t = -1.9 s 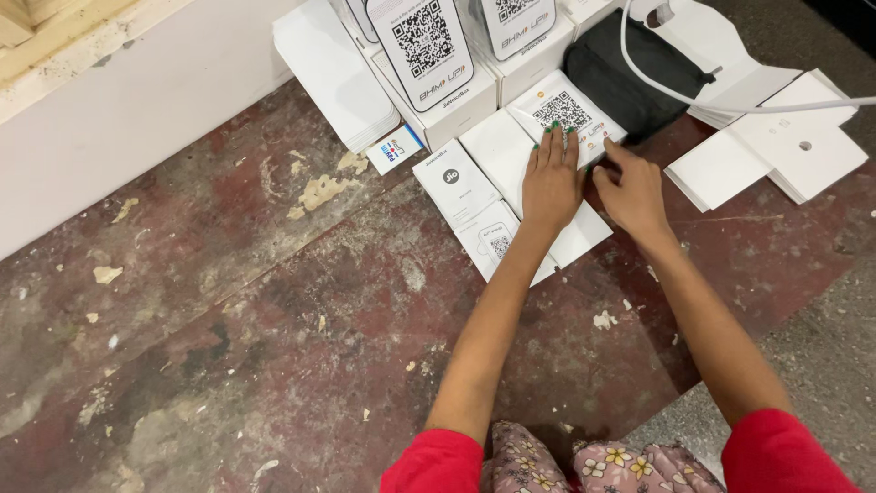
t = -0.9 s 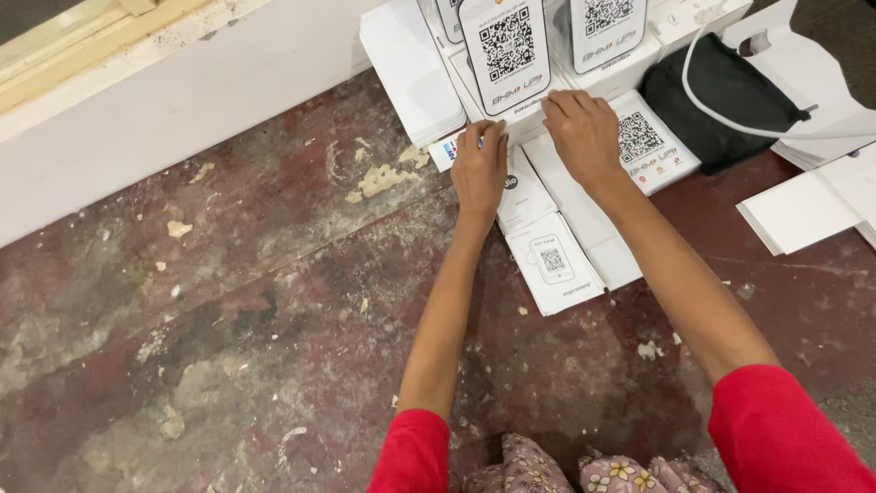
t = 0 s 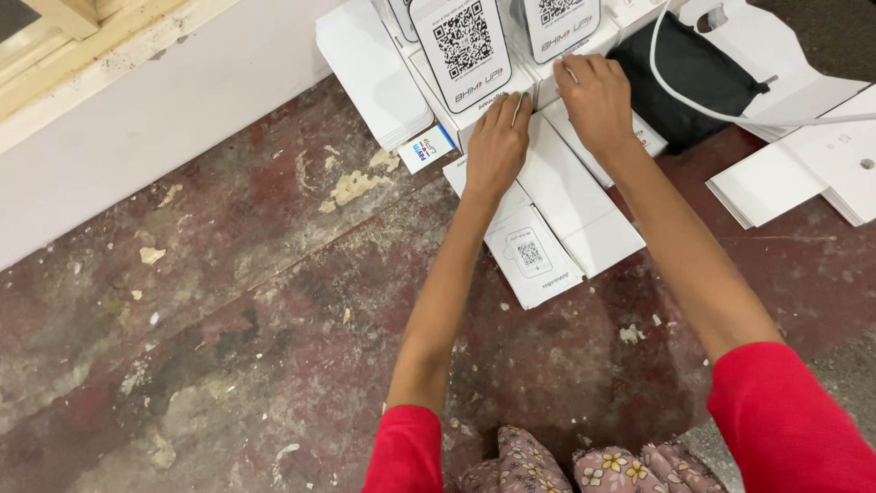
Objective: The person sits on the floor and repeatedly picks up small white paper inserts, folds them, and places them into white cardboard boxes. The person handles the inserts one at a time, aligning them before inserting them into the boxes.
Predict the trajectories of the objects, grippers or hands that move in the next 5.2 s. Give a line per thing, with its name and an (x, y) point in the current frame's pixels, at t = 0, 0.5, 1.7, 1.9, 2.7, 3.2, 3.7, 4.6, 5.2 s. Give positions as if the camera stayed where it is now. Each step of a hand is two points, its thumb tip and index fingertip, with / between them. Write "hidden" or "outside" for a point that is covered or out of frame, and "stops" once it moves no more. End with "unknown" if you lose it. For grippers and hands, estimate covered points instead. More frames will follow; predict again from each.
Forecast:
left hand: (521, 129)/(525, 97) (554, 119)/(555, 75) (553, 125)/(551, 84) (548, 131)/(546, 91) (456, 130)/(417, 107) (432, 198)/(391, 172) (369, 180)/(355, 159) (371, 127)/(350, 119) (365, 97)/(338, 85)
right hand: (565, 85)/(560, 68) (566, 76)/(560, 59) (528, 59)/outside (531, 67)/outside (527, 81)/(591, 15) (438, 195)/(428, 185) (399, 190)/(390, 162) (387, 198)/(389, 161) (378, 201)/(378, 157)

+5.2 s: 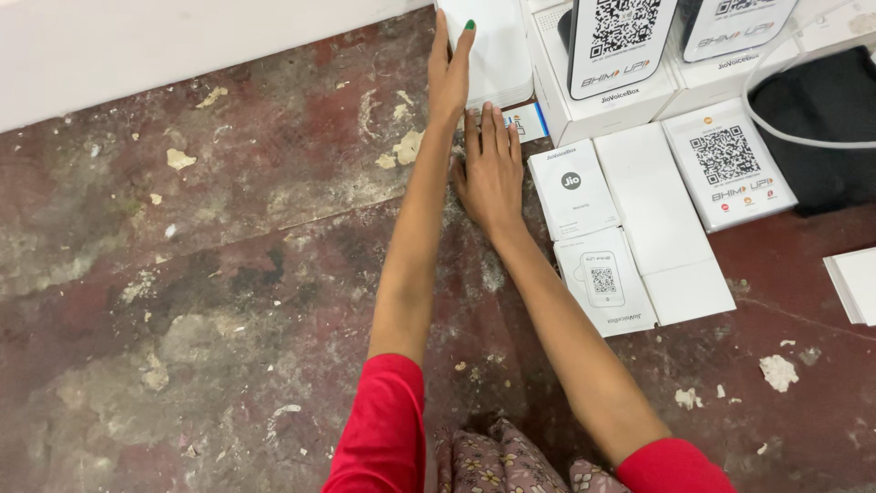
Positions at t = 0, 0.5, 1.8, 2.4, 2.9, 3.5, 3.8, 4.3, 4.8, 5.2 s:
white Jio paper insert: (574, 189) (574, 189) (574, 193) (568, 193) (493, 207) (466, 223) (471, 221) (726, 234) (785, 261) (786, 260)
left hand: (471, 34)/(440, 11) (488, 86)/(448, 65) (499, 197)/(486, 175) (498, 200)/(489, 188) (484, 226)/(502, 229) (440, 252)/(443, 242) (449, 245)/(449, 242) (661, 271)/(671, 245) (734, 285)/(745, 219) (732, 284)/(744, 221)
right hand: (457, 161)/(473, 112) (452, 163)/(473, 118) (545, 226)/(571, 203) (573, 209)/(577, 198) (510, 245)/(506, 231) (490, 230)/(485, 221) (498, 228)/(495, 219) (774, 242)/(773, 221) (836, 267)/(835, 252) (834, 265)/(828, 250)

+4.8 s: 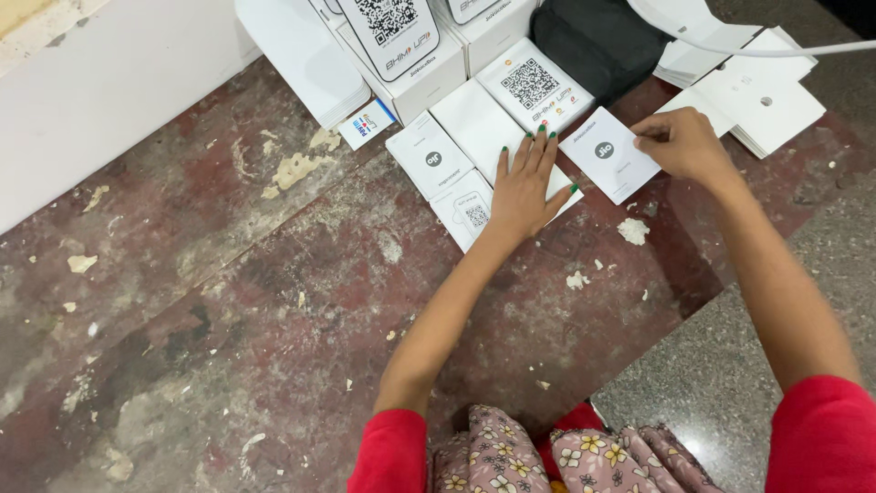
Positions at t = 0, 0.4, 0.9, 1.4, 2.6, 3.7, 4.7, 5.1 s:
white Jio paper insert: (609, 156) (611, 154) (601, 154) (600, 153) (598, 173) stops
white Jio paper insert: (428, 155) (428, 155) (428, 155) (428, 155) (428, 163) (362, 219) (433, 180) (600, 138)
left hand: (571, 187)/(551, 133) (570, 187)/(553, 134) (572, 187)/(558, 141) (563, 174)/(554, 133) (392, 196)/(384, 175) (339, 245)/(347, 233) (411, 212)/(417, 212) (547, 180)/(543, 145)
right hand: (638, 144)/(633, 133) (637, 143)/(630, 134) (627, 143)/(622, 135) (609, 134)/(614, 118) (419, 179)/(428, 172) (359, 226)/(356, 198) (457, 169)/(450, 157) (623, 125)/(618, 112)

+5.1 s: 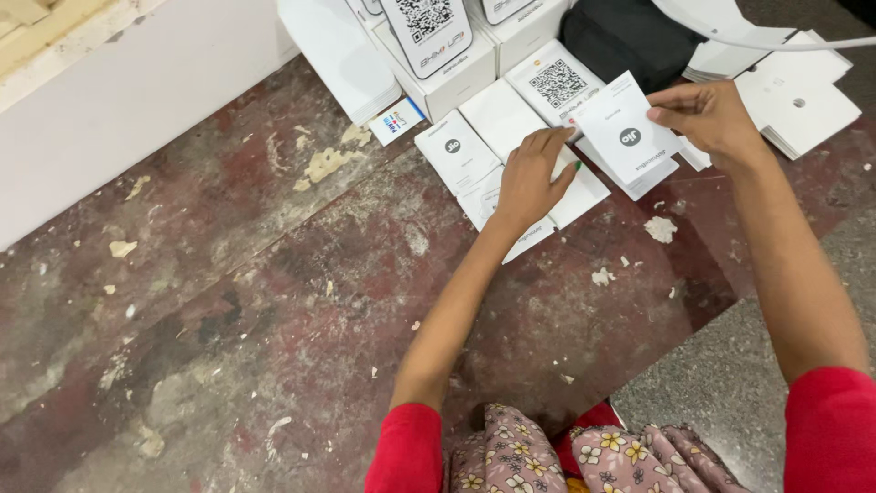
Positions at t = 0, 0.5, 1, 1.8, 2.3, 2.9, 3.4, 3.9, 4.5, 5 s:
white Jio paper insert: (626, 129) (631, 148) (634, 148) (619, 164) stops
white Jio paper insert: (457, 152) (457, 152) (457, 152) (457, 152) (452, 154) (452, 157) (387, 202) (359, 211) (362, 219) (359, 212)
left hand: (572, 168)/(569, 133) (591, 175)/(576, 126) (592, 175)/(577, 127) (426, 186)/(412, 156) (408, 184)/(407, 169) (409, 188)/(410, 176) (384, 223)/(393, 221) (335, 236)/(336, 220) (340, 247)/(335, 231) (342, 242)/(341, 225)
right hand: (649, 115)/(644, 102) (649, 131)/(649, 117) (653, 129)/(651, 115) (435, 180)/(445, 159) (441, 179)/(453, 163) (451, 162)/(458, 164) (399, 250)/(393, 236) (373, 214)/(367, 208) (379, 225)/(379, 220) (378, 212)/(378, 206)

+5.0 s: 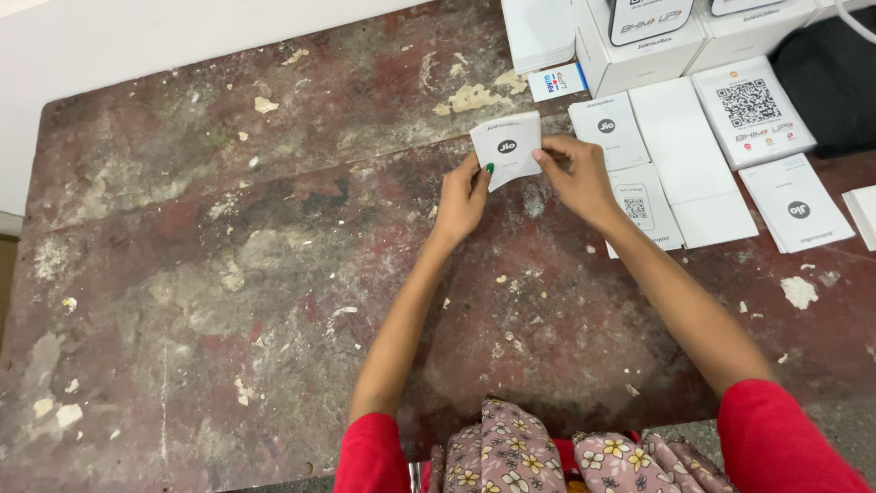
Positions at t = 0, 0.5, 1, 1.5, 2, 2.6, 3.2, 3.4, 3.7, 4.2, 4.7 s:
white Jio paper insert: (508, 149) (610, 146) (827, 170) (812, 199) (813, 196) (804, 201) stops
white Jio paper insert: (609, 133) (609, 133) (609, 133) (609, 133) (609, 133) (609, 133) (609, 133) (609, 133) (611, 133) (570, 128) (530, 149)
left hand: (486, 169)/(490, 154) (592, 170)/(598, 158) (756, 183)/(770, 137) (760, 200)/(763, 149) (759, 199)/(763, 149) (653, 168)/(651, 123) (588, 170)/(580, 138) (585, 168)/(574, 132) (584, 168)/(572, 133) (550, 154)/(559, 140) (516, 173)/(520, 164)
right hand: (535, 155)/(535, 149) (653, 147)/(650, 130) outside/(871, 150) (861, 191)/(862, 175) (865, 188)/(872, 173) (672, 136)/(675, 129) (594, 153)/(613, 138) (594, 149)/(611, 137) (608, 142)/(615, 138) (587, 152)/(598, 158) (532, 192)/(533, 179)

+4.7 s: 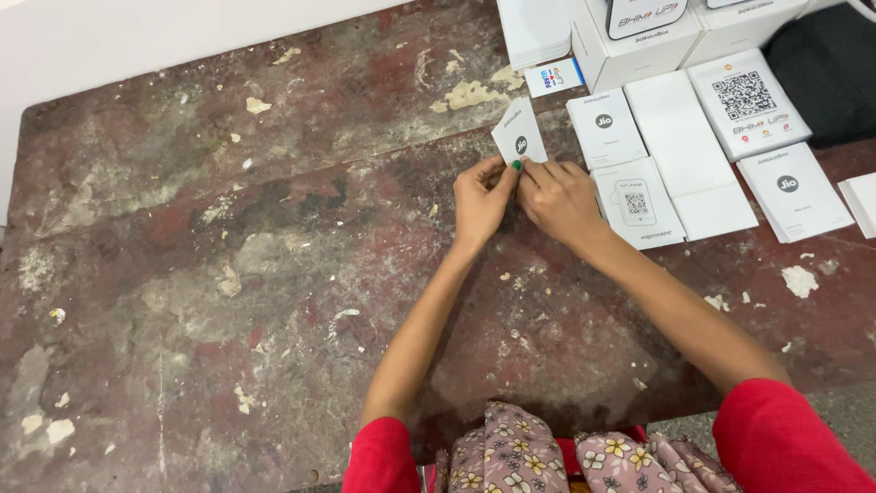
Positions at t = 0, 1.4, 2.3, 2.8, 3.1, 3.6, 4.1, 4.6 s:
white Jio paper insert: (521, 142) (514, 145) (837, 175) (801, 184) stops
left hand: (508, 165)/(512, 156) (492, 165)/(493, 156) (747, 186)/(756, 133) (746, 187)/(753, 135) (748, 187)/(754, 134) (746, 187)/(753, 135) (747, 187)/(752, 136) (739, 186)/(748, 134)
right hand: (525, 184)/(525, 171) (548, 149)/(545, 144) outside (849, 174)/(847, 161) (821, 172)/(857, 149) (766, 181)/(837, 136) (762, 182)/(830, 138) (761, 175)/(822, 131)

